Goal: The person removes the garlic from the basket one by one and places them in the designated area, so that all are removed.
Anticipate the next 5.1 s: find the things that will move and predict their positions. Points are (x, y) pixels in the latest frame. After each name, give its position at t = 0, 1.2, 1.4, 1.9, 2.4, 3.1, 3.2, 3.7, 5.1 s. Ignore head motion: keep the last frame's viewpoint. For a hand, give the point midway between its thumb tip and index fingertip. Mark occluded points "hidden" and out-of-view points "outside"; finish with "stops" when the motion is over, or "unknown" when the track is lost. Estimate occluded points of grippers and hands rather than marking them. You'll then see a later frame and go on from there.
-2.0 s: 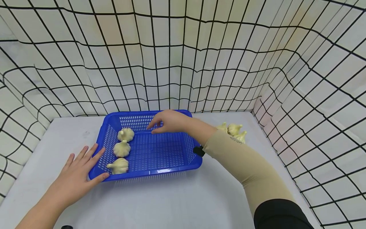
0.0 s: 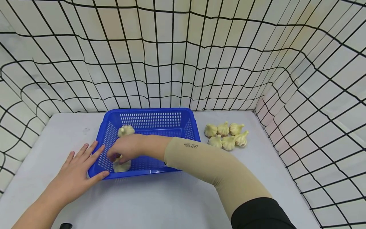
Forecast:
garlic bulb: (122, 165) (132, 155) (134, 153) (142, 143) (156, 132) (188, 127) (196, 128) (217, 137) (221, 157)
right hand: (109, 163) (122, 149) (125, 146) (136, 135) (151, 123) (186, 118) (193, 120) (215, 129) (216, 150)

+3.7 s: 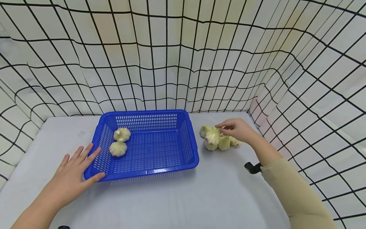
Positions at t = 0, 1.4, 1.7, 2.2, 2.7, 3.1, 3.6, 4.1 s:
garlic bulb: (212, 137) (217, 157) stops
right hand: (210, 130) (211, 150) (211, 150) (210, 151) (209, 150) (209, 147) (205, 138) (196, 130)

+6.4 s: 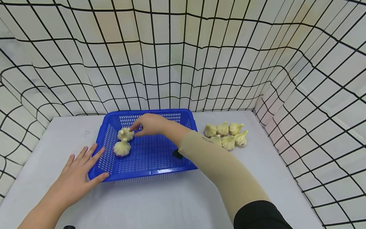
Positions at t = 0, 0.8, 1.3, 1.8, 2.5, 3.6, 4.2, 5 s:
garlic bulb: (122, 148) (122, 148) (122, 149) (130, 146) (138, 138) (173, 123) (206, 129) (234, 146)
right hand: (127, 134) (119, 142) (120, 145) (121, 141) (131, 130) (171, 116) (204, 120) (232, 140)

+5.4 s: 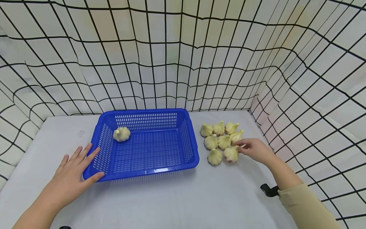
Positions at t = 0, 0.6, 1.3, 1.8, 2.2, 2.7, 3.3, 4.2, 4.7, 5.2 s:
right hand: (227, 147) (225, 148) (226, 148) (225, 148) (226, 148) (226, 143) (216, 133) (187, 122) (167, 117) (145, 120)

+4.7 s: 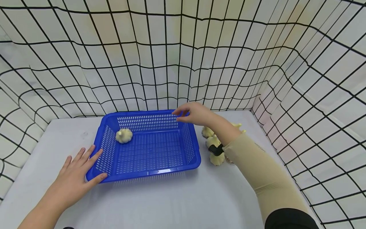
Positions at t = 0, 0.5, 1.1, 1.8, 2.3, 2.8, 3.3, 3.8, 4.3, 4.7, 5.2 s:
garlic bulb: (124, 135) (124, 135) (124, 135) (124, 135) (122, 135) (124, 135) (127, 138) (133, 135) (141, 128) (147, 126) (162, 126)
right hand: (168, 118) (146, 121) (129, 128) (115, 135) (113, 136) (116, 137) (122, 133) (129, 128) (137, 121) (144, 119) (159, 119)

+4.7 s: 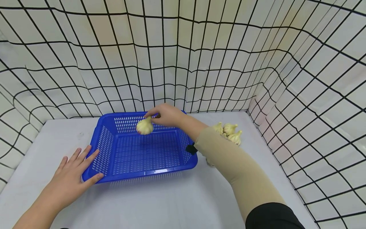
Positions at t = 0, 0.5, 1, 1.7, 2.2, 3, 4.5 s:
garlic bulb: (145, 127) (159, 126) (177, 127) (214, 130) (236, 137) (246, 149) (242, 153)
right hand: (142, 120) (156, 119) (175, 120) (212, 124) (234, 132) (244, 144) (237, 147)

